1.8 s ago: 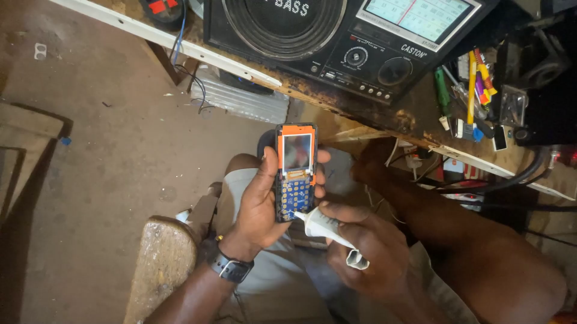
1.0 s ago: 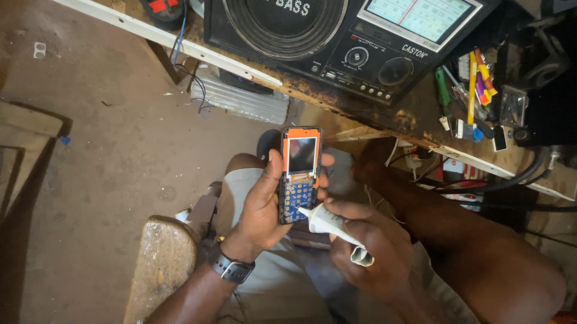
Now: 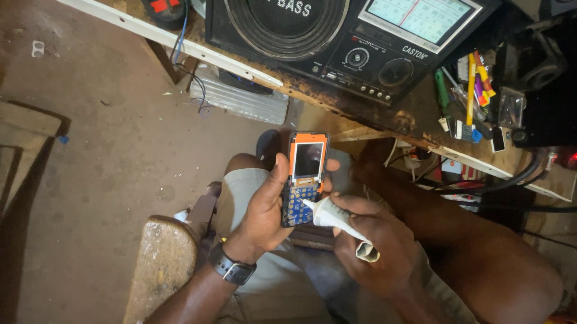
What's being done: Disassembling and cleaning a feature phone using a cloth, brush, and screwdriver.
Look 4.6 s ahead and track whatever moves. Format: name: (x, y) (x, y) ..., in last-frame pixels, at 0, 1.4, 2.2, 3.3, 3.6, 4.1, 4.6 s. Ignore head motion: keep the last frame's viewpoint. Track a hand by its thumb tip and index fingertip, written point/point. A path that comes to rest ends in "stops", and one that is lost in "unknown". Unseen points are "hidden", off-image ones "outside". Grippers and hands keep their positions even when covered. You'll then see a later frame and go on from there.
orange and black feature phone: (306, 179) (288, 168) (294, 172) (299, 176) (301, 177) stops
white glue tube: (337, 221) (337, 233) (338, 228) (343, 222) (344, 220) stops
left hand: (279, 156)/(336, 165) (256, 146)/(319, 150) (264, 148)/(327, 156) (270, 153)/(329, 160) (271, 155)/(330, 161) stops
right hand: (339, 229)/(351, 222) (336, 240)/(350, 235) (340, 231)/(350, 230) (343, 228)/(356, 224) (346, 227)/(358, 224) stops

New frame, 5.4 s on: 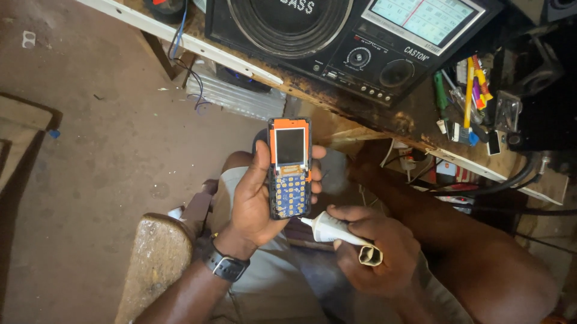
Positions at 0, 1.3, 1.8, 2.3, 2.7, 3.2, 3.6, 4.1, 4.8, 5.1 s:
orange and black feature phone: (289, 168) (291, 168) (292, 169) (294, 170) (296, 171) (298, 172) (300, 174) (286, 165) (297, 173) (301, 175)
white glue tube: (338, 233) (350, 223) (351, 221) (352, 219) (353, 218) (355, 216) (357, 214) (329, 246) (326, 235) (332, 225)
left hand: (259, 145)/(323, 152) (259, 145)/(323, 153) (260, 145)/(325, 153) (264, 147)/(315, 140) (266, 147)/(318, 141) (267, 149)/(320, 144) (271, 151)/(323, 142) (254, 143)/(317, 147) (268, 149)/(327, 156) (273, 151)/(331, 160)
right hand: (338, 238)/(348, 231) (348, 230)/(363, 221) (347, 226)/(361, 220) (347, 226)/(363, 217) (348, 224)/(366, 216) (350, 223)/(368, 216) (353, 220)/(370, 213) (334, 252)/(321, 234) (320, 242)/(333, 231) (327, 234)/(345, 223)

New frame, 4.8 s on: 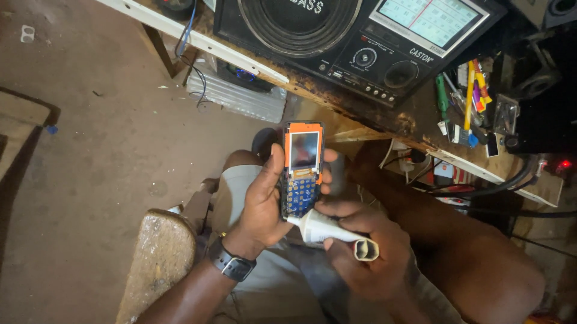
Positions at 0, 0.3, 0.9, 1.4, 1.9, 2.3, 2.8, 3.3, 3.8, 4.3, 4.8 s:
orange and black feature phone: (302, 171) (306, 174) (308, 175) (309, 175) (309, 176) (310, 177) (313, 178) (301, 169) (301, 172) (309, 175) (313, 179)
white glue tube: (331, 232) (337, 223) (339, 220) (337, 220) (339, 220) (339, 220) (346, 219) (316, 265) (349, 240) (392, 211) (363, 211)
left hand: (274, 147)/(332, 155) (279, 149)/(336, 159) (282, 152)/(337, 159) (286, 153)/(337, 160) (285, 152)/(339, 160) (285, 154)/(340, 162) (288, 155)/(343, 163) (271, 144)/(334, 155) (268, 147)/(335, 158) (281, 152)/(342, 162) (289, 155)/(335, 154)
right hand: (325, 240)/(338, 228) (332, 231)/(350, 221) (334, 227)/(351, 218) (332, 227)/(351, 219) (334, 228)/(353, 218) (335, 227)/(352, 218) (339, 226)/(357, 213) (324, 271)/(309, 257) (354, 242)/(337, 230) (383, 210)/(393, 209) (360, 213)/(379, 208)

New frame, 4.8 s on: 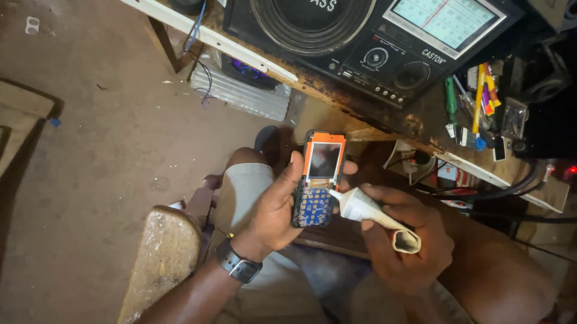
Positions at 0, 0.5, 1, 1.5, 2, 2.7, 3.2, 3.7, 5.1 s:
orange and black feature phone: (319, 179) (319, 180) (319, 180) (323, 181) (322, 182) (322, 194) (319, 194) (329, 213) (339, 248)
white glue tube: (371, 212) (372, 211) (372, 213) (359, 215) (388, 207) (358, 182) (365, 189) (373, 214) (382, 260)
small white tube cap: (451, 131) (451, 131) (451, 131) (451, 131) (451, 131) (451, 131) (451, 131) (445, 129) (425, 222)
left hand: (296, 155)/(342, 154) (296, 156)/(344, 156) (296, 157)/(343, 154) (299, 159)/(352, 166) (300, 160)/(346, 159) (299, 169)/(350, 181) (295, 169)/(345, 171) (314, 185)/(356, 193) (330, 225)/(362, 258)
right hand: (367, 215)/(387, 211) (368, 215)/(389, 211) (366, 216)/(387, 212) (357, 220)/(375, 215) (379, 214)/(393, 204) (372, 181)/(356, 174) (422, 169)/(406, 171) (448, 131)/(446, 135) (431, 222)/(410, 220)

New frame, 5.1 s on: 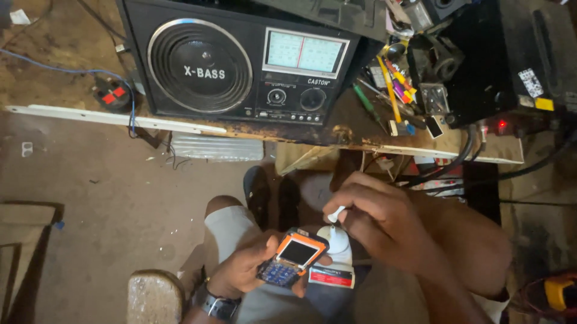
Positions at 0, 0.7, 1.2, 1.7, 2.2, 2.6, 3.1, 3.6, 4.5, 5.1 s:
orange and black feature phone: (293, 258) (291, 260) (295, 260) (296, 253) (293, 247) (294, 249) (297, 242) (293, 236) (269, 216) (266, 214)
white glue tube: (333, 258) (331, 263) (328, 256) (330, 252) (327, 247) (327, 252) (329, 249) (322, 242) (330, 200) (390, 52)
small white tube cap: (336, 214) (340, 220) (340, 228) (334, 218) (328, 213) (332, 214) hidden hidden hidden (401, 76)
left hand: (273, 241)/(322, 262) (271, 239)/(322, 252) (285, 245)/(328, 252) (284, 232)/(321, 233) (282, 226)/(315, 242) (285, 229)/(315, 246) (290, 221)/(322, 240) (285, 215)/(316, 226) (248, 196)/(285, 189) (244, 195)/(288, 197)
right hand: (343, 212)/(327, 216) (344, 217)/(332, 218) (344, 226)/(333, 231) (328, 224)/(332, 224) (330, 219)/(320, 207) (328, 219)/(324, 212) (322, 218)/(333, 221) (320, 208)/(335, 215) (347, 216)/(337, 225) (402, 74)/(395, 85)

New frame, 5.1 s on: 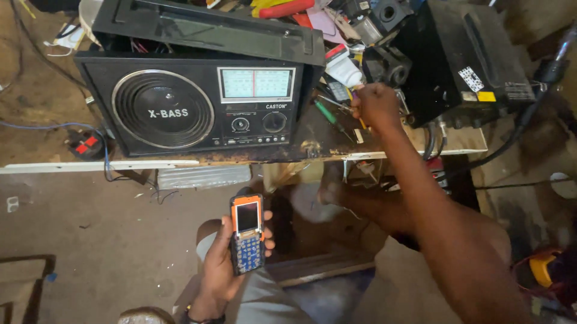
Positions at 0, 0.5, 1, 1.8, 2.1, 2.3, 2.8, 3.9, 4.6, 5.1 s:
orange and black feature phone: (248, 234) (244, 228) (241, 223) (246, 218) (247, 216) (245, 217) (246, 218) (247, 218) (251, 219) (251, 220)
white keypad dome sheet: (471, 79) (471, 79) (470, 91) (271, 265) (275, 263) (279, 263) (283, 266) (273, 228) (265, 229) (260, 229)
left hand: (224, 218)/(268, 214) (215, 219)/(259, 207) (211, 221)/(241, 195) (226, 227)/(247, 195) (234, 231)/(244, 194) (241, 236)/(244, 196) (244, 237)/(243, 197) (252, 241)/(250, 206) (258, 240)/(257, 213) (259, 234)/(260, 212)
right hand: (359, 86)/(355, 97) (467, 116)/(489, 86) (480, 107)/(476, 102) (299, 277)/(309, 273) (302, 275)/(315, 275) (305, 275)/(317, 273) (310, 278)/(322, 279) (296, 232)/(300, 229) (292, 233)/(295, 229) (290, 235)/(293, 232)

